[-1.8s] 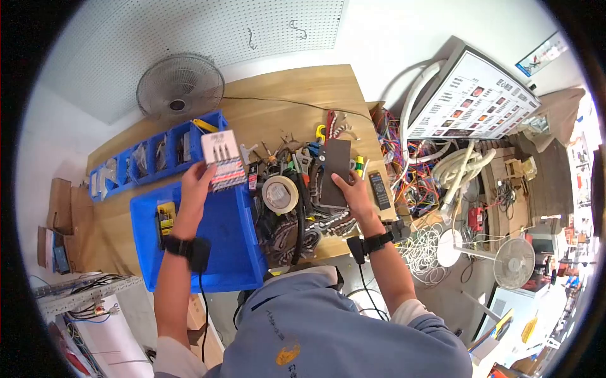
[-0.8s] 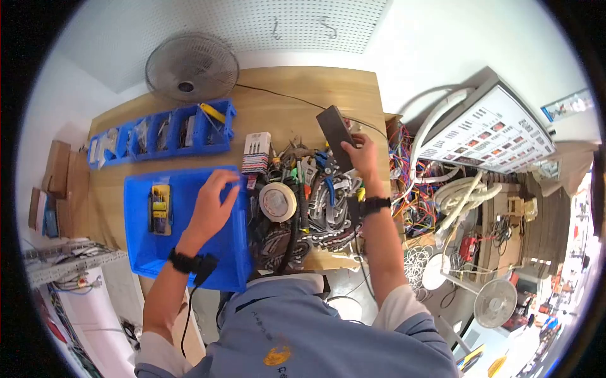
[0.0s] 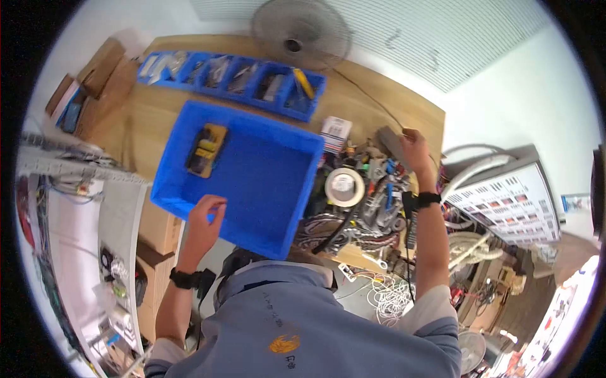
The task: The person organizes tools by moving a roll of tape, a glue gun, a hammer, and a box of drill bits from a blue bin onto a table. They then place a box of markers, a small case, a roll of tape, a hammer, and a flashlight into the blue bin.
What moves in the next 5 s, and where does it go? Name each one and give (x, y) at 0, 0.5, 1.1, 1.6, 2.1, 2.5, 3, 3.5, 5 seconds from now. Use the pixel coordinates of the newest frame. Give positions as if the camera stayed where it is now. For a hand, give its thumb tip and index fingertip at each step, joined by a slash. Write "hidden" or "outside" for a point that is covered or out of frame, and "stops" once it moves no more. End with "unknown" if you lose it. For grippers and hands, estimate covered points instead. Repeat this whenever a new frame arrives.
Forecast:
slim gray and blue tool case: hidden hidden (219, 146) (202, 147) (201, 141) (206, 139) (356, 256) stops
left hand: (222, 206)/(224, 201) (171, 183)/(174, 180) (145, 178)/(149, 176) (147, 165)/(151, 164) (150, 168)/(155, 167) (157, 173)/(162, 173) (193, 191)/(197, 191) (241, 222)/(245, 221) (225, 219)/(226, 214)
right hand: (400, 136)/(404, 131) (230, 149)/(231, 151) (215, 153)/(222, 158) (201, 148)/(208, 155) (200, 152)/(207, 153) (206, 148)/(210, 160) (352, 253)/(339, 257) (357, 249)/(345, 258) (367, 258)/(360, 264)

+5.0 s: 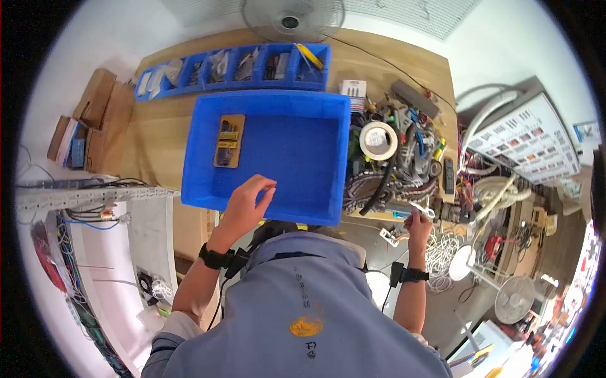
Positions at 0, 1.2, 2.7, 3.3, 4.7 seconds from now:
yellow drill bit case: (228, 141) (233, 140) (425, 193) (426, 193) (435, 190)
roll of white tape: (378, 141) (378, 141) (378, 141) (378, 141) (392, 139)
left hand: (272, 190)/(272, 185) (179, 161)/(184, 160) (347, 186)/(349, 183) (357, 184)/(357, 181) (225, 184)/(228, 180)
right hand: (415, 207)/(409, 215) (231, 152)/(243, 151) (430, 209)/(426, 207) (430, 209)/(425, 212) (398, 146)/(406, 153)

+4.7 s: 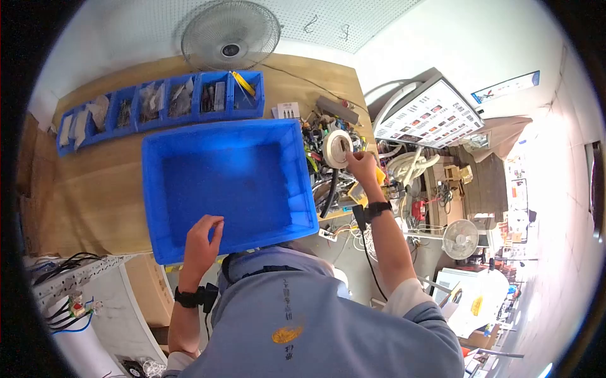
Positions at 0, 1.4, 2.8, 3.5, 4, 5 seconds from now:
white marker box with striped print: (288, 112) (288, 112) (278, 115) (266, 120) (291, 108) (270, 184)
roll of white tape: (338, 149) (265, 160) stops
left hand: (221, 225)/(221, 221) (257, 189)/(264, 170) (262, 249)/(257, 245) (281, 246)/(276, 243) (291, 238)/(286, 235) (249, 220)/(246, 216)
right hand: (345, 154)/(351, 158) (301, 184)/(308, 187) (282, 121)/(284, 118) (274, 113)/(272, 115) (297, 102)/(300, 103) (276, 168)/(272, 167)

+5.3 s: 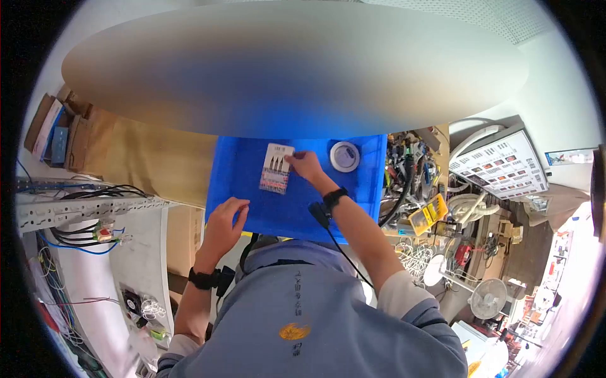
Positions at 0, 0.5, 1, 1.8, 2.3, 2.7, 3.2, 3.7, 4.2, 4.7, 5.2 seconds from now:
white marker box with striped print: (276, 168) (268, 158) (247, 143) stops
flat dark rectangular case: (428, 138) (428, 138) (428, 138) (428, 138) (428, 138) (428, 138) (433, 137) (467, 144) (307, 180) (287, 170) (271, 157)
left hand: (246, 210)/(246, 204) (228, 202)/(229, 196) (212, 201)/(214, 196) (246, 196)/(249, 191) (307, 201)/(309, 197) (337, 216)/(336, 212) (350, 228)/(348, 221) (368, 221)/(367, 215) (295, 228)/(294, 221) (225, 227)/(225, 221) (213, 224)/(214, 217)
right hand: (284, 158)/(289, 160) (269, 185)/(284, 160) (260, 161)/(263, 144) (323, 165)/(327, 159) (421, 188)/(416, 185) (443, 152)/(440, 149) (449, 145)/(446, 144) (490, 153)/(489, 149) (318, 154)/(318, 149) (282, 184)/(304, 157) (258, 171)/(275, 159)

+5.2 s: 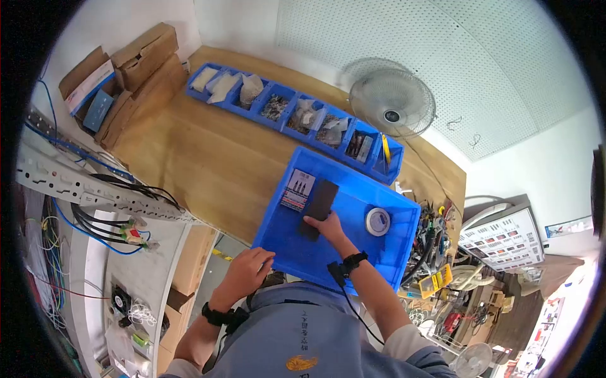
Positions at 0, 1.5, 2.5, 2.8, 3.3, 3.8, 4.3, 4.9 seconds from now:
flat dark rectangular case: (318, 209) (301, 203) (297, 208) (298, 209) (293, 196) stops
left hand: (271, 263)/(272, 257) (259, 254)/(260, 249) (260, 258)/(262, 253) (258, 257)/(259, 252) (257, 256)/(258, 250) (269, 250)/(271, 245) (336, 254)/(339, 250) (408, 273)/(408, 268)
right hand: (304, 219)/(319, 211) (294, 199)/(316, 197) (293, 204)/(311, 198) (295, 203)/(308, 200) (295, 193)/(310, 195) (312, 198)/(317, 204) (427, 265)/(424, 265) (428, 288)/(423, 292)

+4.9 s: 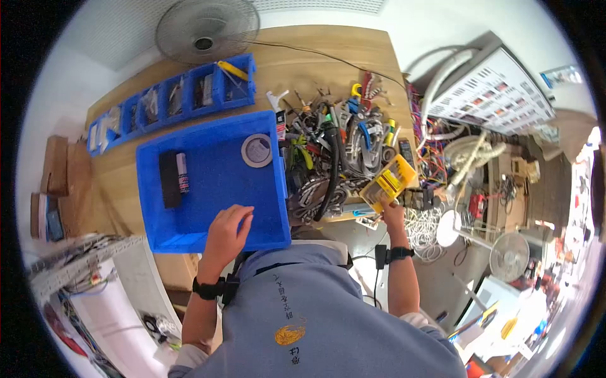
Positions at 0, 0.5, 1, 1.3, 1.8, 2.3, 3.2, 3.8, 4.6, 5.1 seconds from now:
yellow drill bit case: (388, 183) (391, 183) (272, 157) (218, 207) (199, 220) (191, 219) stops
blue and black hand tool: (361, 129) (361, 129) (361, 129) (361, 129) (361, 129) (361, 129) (361, 129) (359, 127) (348, 137) (266, 173)
left hand: (250, 218)/(250, 211) (266, 213)/(265, 205) (225, 235)/(223, 228) (177, 247)/(176, 240) (150, 259)/(150, 254) (145, 259)/(145, 253) (208, 232)/(211, 227) (222, 252)/(221, 244) (269, 230)/(267, 222) (245, 234)/(243, 227)
right hand: (380, 198)/(381, 203) (392, 200)/(386, 199) (303, 175)/(302, 169) (234, 197)/(237, 192) (211, 211)/(217, 204) (203, 207)/(207, 197) (322, 236)/(325, 233) (344, 132)/(364, 130) (347, 156)/(344, 158) (274, 201)/(272, 193)

